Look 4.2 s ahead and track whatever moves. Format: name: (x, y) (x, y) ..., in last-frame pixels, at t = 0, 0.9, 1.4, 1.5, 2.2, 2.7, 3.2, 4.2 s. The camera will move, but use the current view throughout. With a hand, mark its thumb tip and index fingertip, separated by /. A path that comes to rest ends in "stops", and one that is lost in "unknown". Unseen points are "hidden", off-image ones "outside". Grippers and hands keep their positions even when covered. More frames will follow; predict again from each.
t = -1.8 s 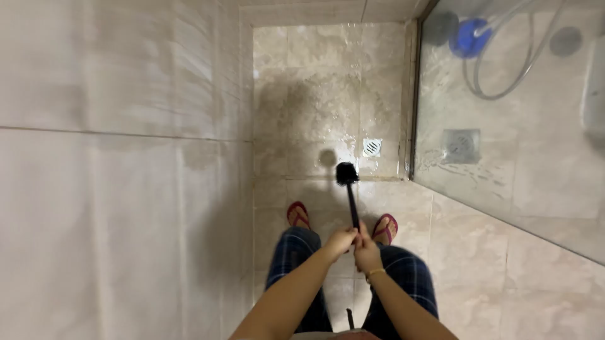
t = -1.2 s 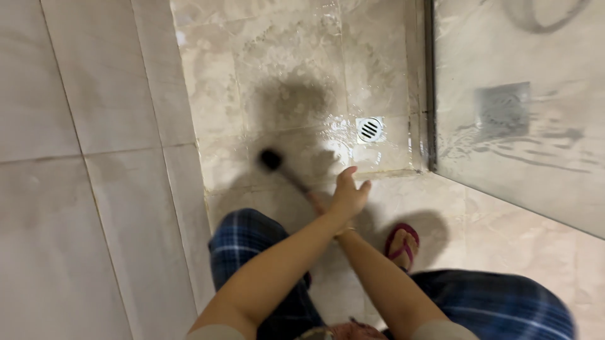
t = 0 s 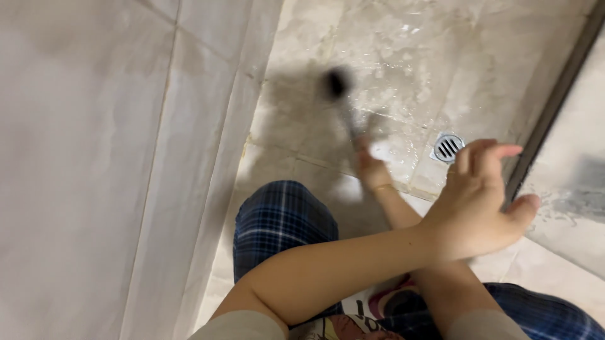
black long-handled scrub brush: (347, 115) (329, 150) (296, 129) (292, 108) (331, 109) (363, 111) (509, 132) (543, 140)
left hand: (538, 208)/(506, 158) (462, 222)/(447, 180) (474, 198)/(462, 152) (476, 197)/(461, 151) (501, 205)/(488, 158) (513, 169)/(514, 138) (528, 188)/(524, 161) (517, 213)/(501, 207)
right hand: (359, 153)/(357, 142) (364, 172)/(357, 159) (300, 164)/(302, 150) (296, 158)/(300, 143) (355, 154)/(358, 143) (376, 160)/(381, 154) (503, 155)/(521, 144) (502, 192)/(501, 190)

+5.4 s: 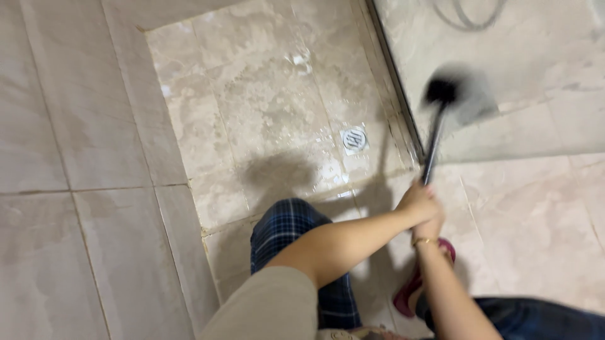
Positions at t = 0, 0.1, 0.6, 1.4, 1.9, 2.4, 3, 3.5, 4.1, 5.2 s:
black long-handled scrub brush: (435, 135) (425, 148) (444, 60) (403, 156) (321, 162) (195, 168) (227, 202) (186, 182) (177, 152) (104, 220)
left hand: (440, 192)/(424, 178) (437, 187)/(420, 174) (450, 122)/(426, 108) (407, 182)/(378, 169) (367, 159)/(337, 128) (351, 168)/(316, 136) (277, 181)/(248, 151) (229, 177)/(199, 162) (138, 231)/(88, 235) (192, 284)/(186, 271)
right hand: (421, 201)/(418, 202) (426, 186)/(423, 191) (418, 139)/(416, 144) (388, 150)/(390, 150) (321, 215)/(327, 217) (242, 189)/(247, 199) (228, 210)/(230, 228) (196, 195)/(200, 222) (188, 160)/(202, 172) (131, 229)/(152, 244)

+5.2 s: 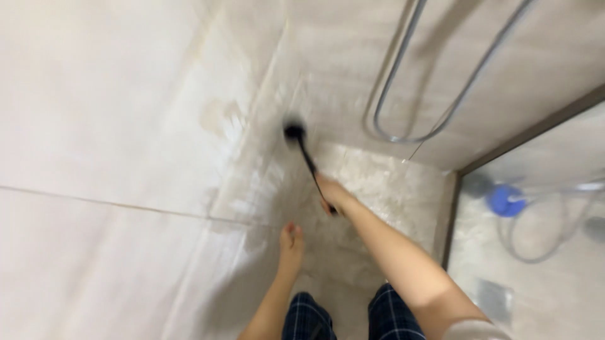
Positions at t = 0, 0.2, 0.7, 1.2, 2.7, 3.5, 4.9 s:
black long-handled scrub brush: (308, 161) (340, 201) (488, 124) (559, 144) (562, 1) outside outside
chrome handheld shower head: hidden (552, 36) (552, 36) outside outside outside outside
left hand: (299, 231)/(291, 225) (293, 243)/(285, 237) (424, 58)/(415, 30) outside outside (341, 18)/outside (339, 18)/outside
right hand: (318, 172)/(312, 189) (353, 230)/(355, 216) (478, 179)/(487, 171) (522, 210)/(546, 190) (512, 110)/(540, 74) (514, 56)/outside outside

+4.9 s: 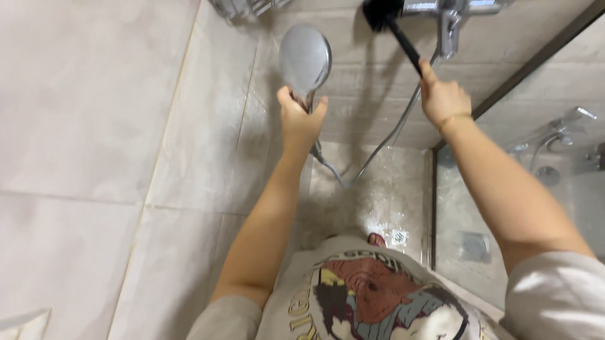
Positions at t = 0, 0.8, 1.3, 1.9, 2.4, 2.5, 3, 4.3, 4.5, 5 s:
black long-handled scrub brush: (404, 43) (394, 65) (462, 118) (468, 87) (485, 65) (486, 64) (548, 54) (507, 76) (505, 50) (513, 25)
chrome handheld shower head: (305, 71) (299, 73) (299, 79) (304, 84) (332, 95) (328, 96) (335, 83) (383, 76) (364, 73) (317, 70)
left hand: (320, 101)/(292, 91) (314, 99)/(288, 88) (316, 102)/(290, 93) (320, 106)/(294, 97) (342, 121)/(319, 108) (342, 121)/(318, 107) (347, 115)/(323, 102) (385, 102)/(369, 101) (369, 100)/(347, 108) (328, 94)/(312, 104)
right hand: (425, 87)/(423, 66) (409, 103)/(410, 83) (465, 175)/(473, 160) (492, 142)/(497, 121) (486, 88)/(470, 92) (487, 81)/(468, 92) (554, 67)/(535, 83) (494, 79)/(475, 87) (484, 18)/(467, 38) (474, 6)/(466, 15)

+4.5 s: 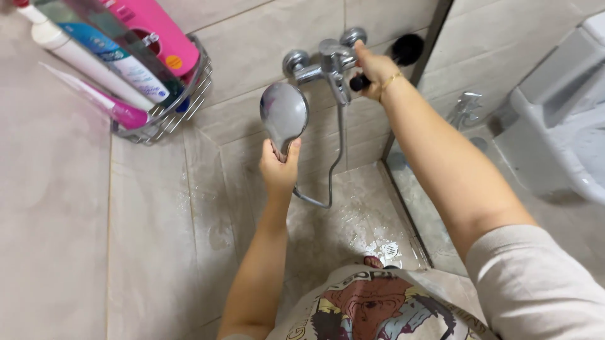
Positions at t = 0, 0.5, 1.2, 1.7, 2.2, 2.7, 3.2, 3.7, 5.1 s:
black long-handled scrub brush: (388, 60) (385, 41) (379, 32) (405, 126) (410, 60) outside outside outside outside
chrome handheld shower head: (284, 119) (243, 131) (256, 136) (317, 46) outside outside outside outside hidden
chrome faucet lever: (339, 50) (298, 42) (278, 47) stops
left hand: (297, 139)/(282, 152) (261, 147)/(251, 160) (272, 148)/(260, 152) (328, 76)/(308, 71) (334, 1)/(310, 11) outside outside outside unknown
right hand: (360, 43)/(356, 61) (350, 37)/(348, 45) (328, 69)/(343, 50) (412, 155)/(416, 134) (423, 85)/(424, 66) outside outside outside outside

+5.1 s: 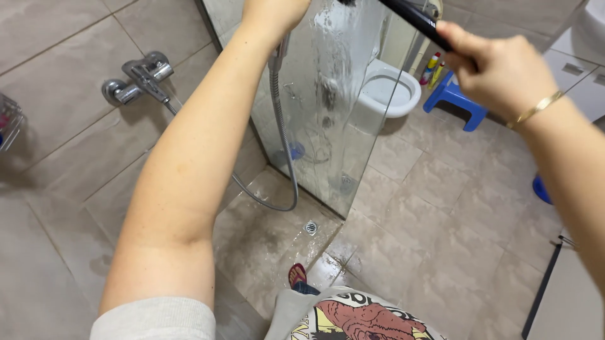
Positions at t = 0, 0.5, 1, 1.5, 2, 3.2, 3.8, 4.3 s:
black long-handled scrub brush: (406, 14) (418, 41) (364, 70) (304, 113) (266, 102) (226, 80) (237, 124) (176, 88)
chrome handheld shower head: hidden hidden hidden (208, 148) (196, 134) (175, 129) (157, 59) (57, 64)
right hand: (450, 68)/(441, 38) (459, 90)/(453, 65) (394, 106)/(390, 90) (332, 142)/(328, 130) (288, 130)/(287, 119) (246, 114)/(247, 104) (244, 142)/(247, 137) (212, 120)/(204, 106)

